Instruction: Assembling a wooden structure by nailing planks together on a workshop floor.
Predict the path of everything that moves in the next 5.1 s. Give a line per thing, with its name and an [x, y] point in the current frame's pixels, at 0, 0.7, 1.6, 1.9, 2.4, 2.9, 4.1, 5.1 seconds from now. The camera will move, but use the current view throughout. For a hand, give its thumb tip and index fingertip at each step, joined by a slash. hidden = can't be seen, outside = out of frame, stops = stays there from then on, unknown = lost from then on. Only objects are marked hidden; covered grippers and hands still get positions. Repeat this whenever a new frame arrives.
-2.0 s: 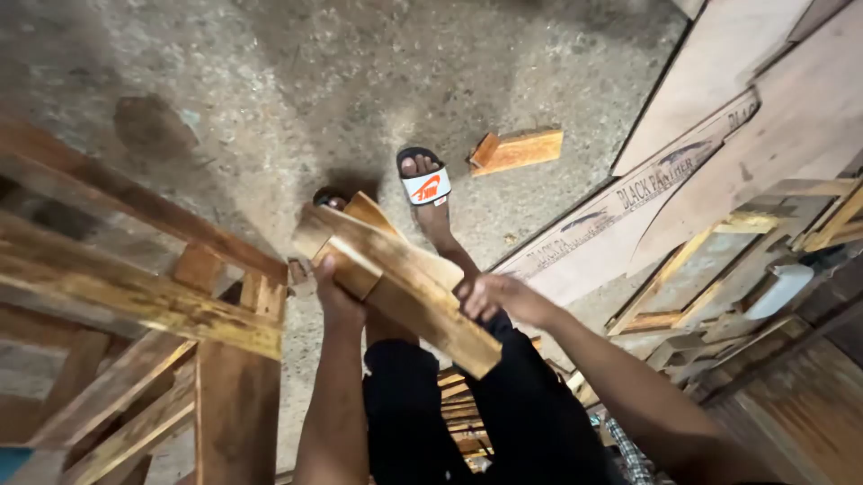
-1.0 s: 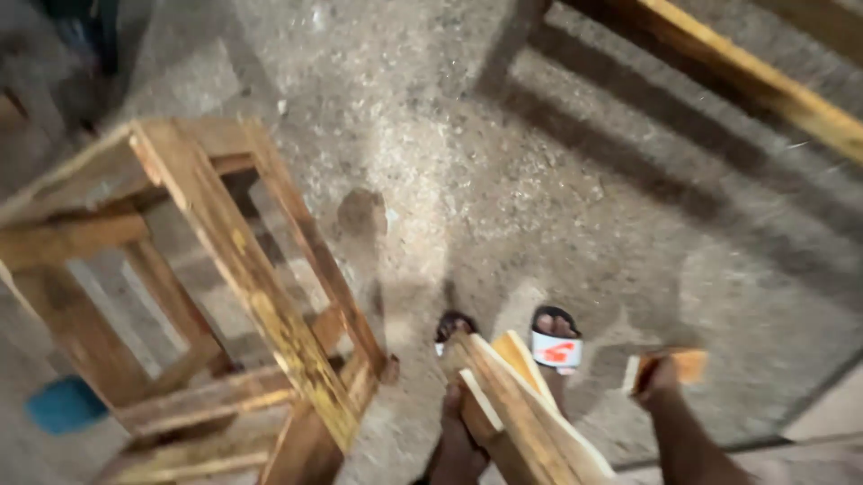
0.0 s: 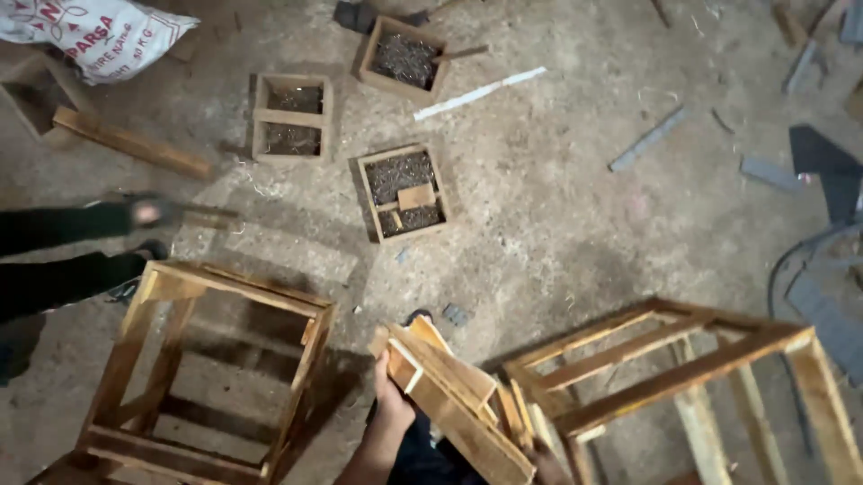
long straight tan plank: [454, 411] [472, 148] [573, 26] [593, 69] [559, 114] [532, 154] [530, 138] [536, 152]
small orange wood block: [402, 366] [420, 190] [571, 94] [603, 113] [563, 147] [531, 179] [530, 174] [533, 188]
stack of pale and yellow boards: [454, 364] [440, 151] [540, 69] [577, 97] [544, 128] [518, 169] [520, 163] [521, 173]
short orange board with small offcut: hidden [641, 87] outside [544, 27] [488, 109] stops
hammer with red collar: [458, 55] [458, 55] [458, 55] [458, 55] [458, 55] [458, 55] [467, 45] [469, 39]
left hand: [382, 351]/[406, 335] [401, 190]/[406, 172] [572, 99]/[549, 107] [601, 118]/[590, 122] [559, 150]/[552, 156] [529, 179]/[528, 198] [530, 165]/[532, 173] [534, 173]/[537, 185]

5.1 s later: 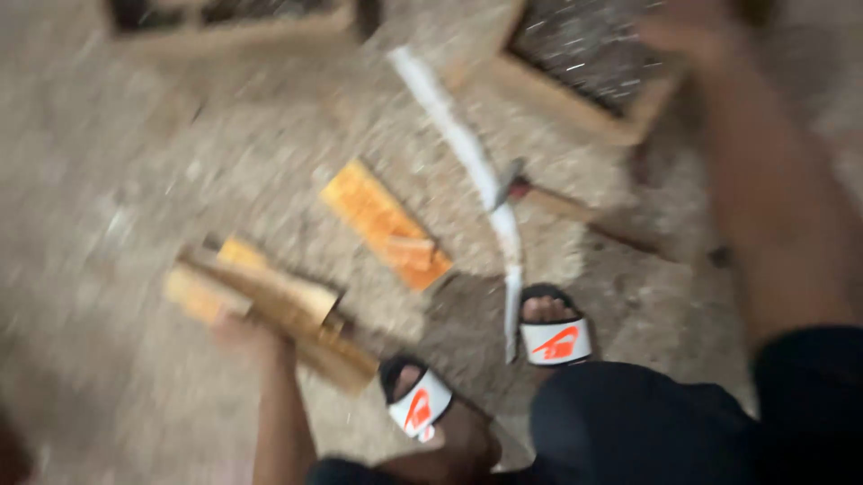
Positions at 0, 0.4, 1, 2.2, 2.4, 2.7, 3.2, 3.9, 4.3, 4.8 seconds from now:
handful of nails: hidden hidden [647, 9] [528, 180] [535, 178] [517, 165] [541, 174] [551, 179] [580, 180] [262, 206]
left hand: [239, 309]/[224, 310] [217, 314]/[224, 307] [336, 237]/[332, 206] [506, 141]/[526, 153] [521, 137]/[541, 149] [504, 139]/[521, 155] [513, 133]/[535, 147] [526, 132]/[551, 151] [572, 164]/[585, 161] [236, 180]/[258, 185]

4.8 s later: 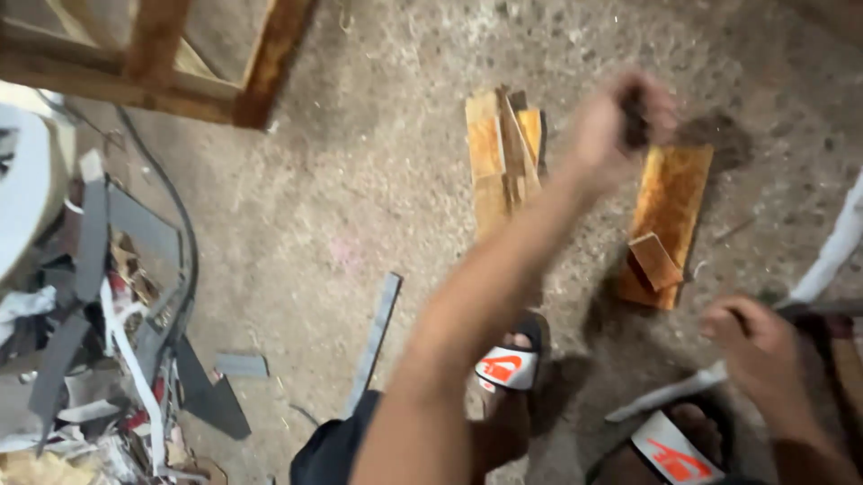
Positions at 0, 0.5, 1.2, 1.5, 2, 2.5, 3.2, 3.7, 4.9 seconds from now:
long straight tan plank: [494, 199] [494, 199] [471, 203] [439, 232] [402, 230] [410, 235] stops
small orange wood block: [487, 145] [487, 145] [455, 144] [407, 176] [378, 185] [386, 189] stops
tapered orange-brown plank: [501, 206] [501, 206] [501, 206] [501, 206] [501, 206] [501, 206] [519, 177] [522, 182] [552, 183]
hammer with red collar: [829, 344] [829, 344] [813, 388] [816, 385] [814, 383] [730, 373] stops
handful of nails: [632, 119] [409, 173] hidden hidden hidden hidden hidden hidden hidden
left hand: [642, 82]/[655, 101] [420, 145]/[417, 168] [467, 154]/[451, 161] [416, 184]/[410, 194] [394, 192]/[376, 200] [399, 193]/[381, 203] stops
right hand: [715, 316]/[709, 320] [735, 336]/[740, 330] [806, 429]/[852, 432] [806, 426]/[856, 437] [816, 430]/[857, 438] [535, 319]/[539, 294] [538, 280]/[517, 285] [558, 264]/[517, 293] [592, 265]/[593, 251]

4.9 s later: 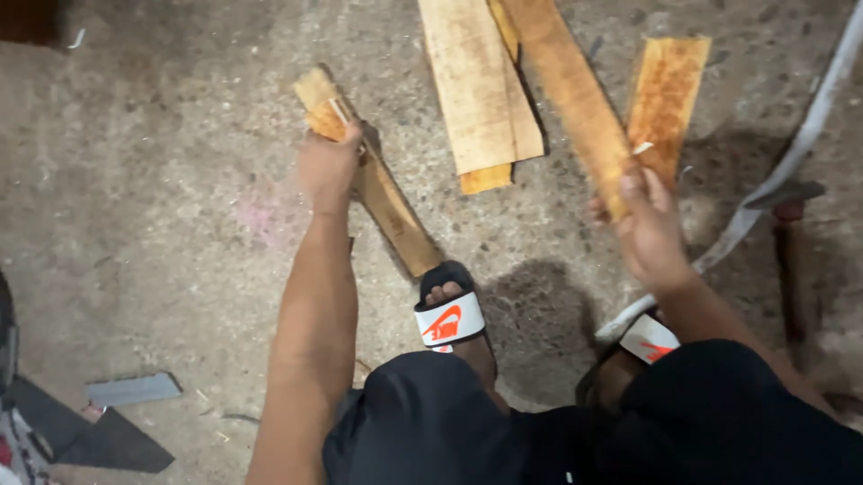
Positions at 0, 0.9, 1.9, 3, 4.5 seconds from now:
long straight tan plank: [372, 178] [372, 177] [321, 198] [330, 184] [350, 137]
small orange wood block: [329, 121] [331, 122] [390, 254] [293, 89] [334, 55]
tapered orange-brown plank: [569, 92] [558, 100] [550, 106] stops
left hand: [355, 124]/[328, 135] [359, 125]/[326, 136] [387, 275]/[374, 225] [329, 83]/[304, 113] [273, 73]/[289, 87]
right hand: [623, 182]/[614, 167] [592, 222]/[585, 212] [574, 245]/[575, 226] [571, 245]/[572, 221] [577, 238]/[572, 222]

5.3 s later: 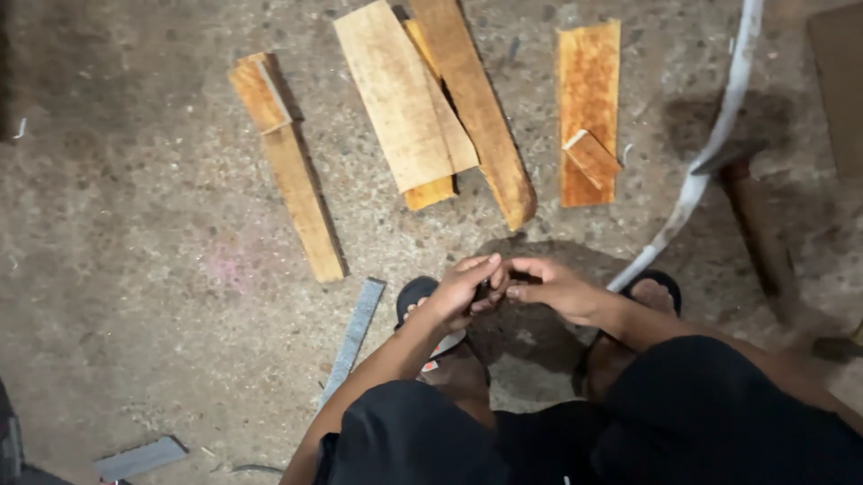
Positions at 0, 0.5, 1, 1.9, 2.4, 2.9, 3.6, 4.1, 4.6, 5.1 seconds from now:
small orange wood block: [262, 97] [262, 97] [262, 97] [262, 97] [262, 97] [264, 96] [462, 94] [470, 102] [471, 100] [463, 98]
tapered orange-brown plank: [476, 108] [476, 108] [476, 108] [494, 112] [479, 185] [479, 185] [479, 185] [480, 190] [477, 190] [474, 183]
stack of pale and yellow boards: [405, 104] [405, 104] [405, 104] [359, 49] [339, 27] stops
left hand: [494, 254]/[491, 282] [479, 252]/[495, 260] [488, 250]/[514, 248] [377, 124]/[384, 124] [378, 148]/[387, 166] [299, 98]/[270, 119] [482, 92]/[424, 64] [473, 86]/[459, 65] [472, 85]/[462, 63] [446, 89]/[448, 67]
right hand: [509, 294]/[494, 278] [496, 308]/[484, 284] [496, 298]/[483, 256] [524, 238]/[545, 164] [538, 283]/[531, 253] [620, 265]/[619, 242] [644, 261]/[640, 240] [529, 314]/[503, 265] [502, 287]/[486, 248] [475, 147]/[480, 94]

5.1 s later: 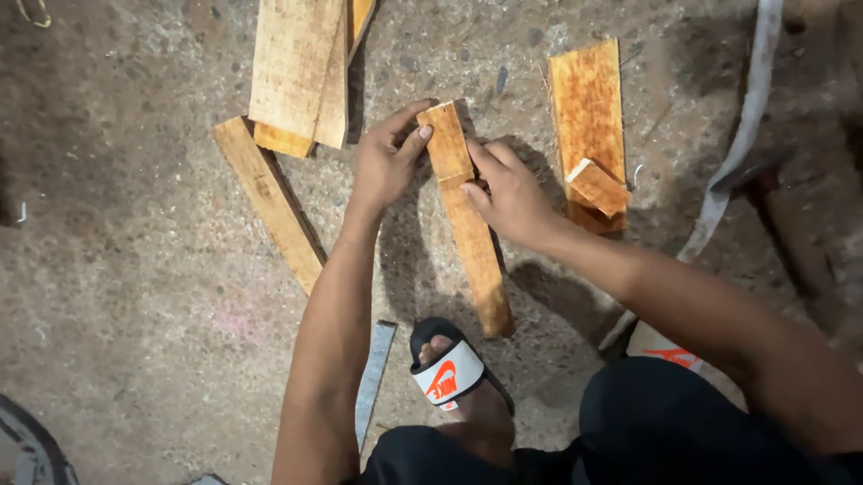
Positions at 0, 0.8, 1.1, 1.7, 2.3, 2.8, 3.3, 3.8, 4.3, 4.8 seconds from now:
hammer with red collar: [792, 245] [792, 245] [792, 245] [788, 225] [861, 265] [674, 283] [754, 249] [813, 201] stops
handful of nails: hidden hidden hidden [414, 260] [420, 188] [443, 153] [428, 160] [415, 167] [437, 154] [442, 162]
left hand: [429, 130]/[428, 105] [429, 128]/[427, 108] [411, 128]/[412, 103] [401, 243]/[406, 235] [409, 156]/[421, 169] [453, 145]/[452, 139] [442, 156]/[444, 149] [429, 160]/[435, 154] [449, 150]/[445, 142] [453, 156]/[449, 149]
right hand: [466, 189]/[464, 135] [464, 181]/[466, 147] [497, 197]/[490, 156] [774, 271]/[814, 250] [782, 297]/[784, 301] [659, 327]/[666, 332] [746, 269]/[755, 262] outside outside unknown

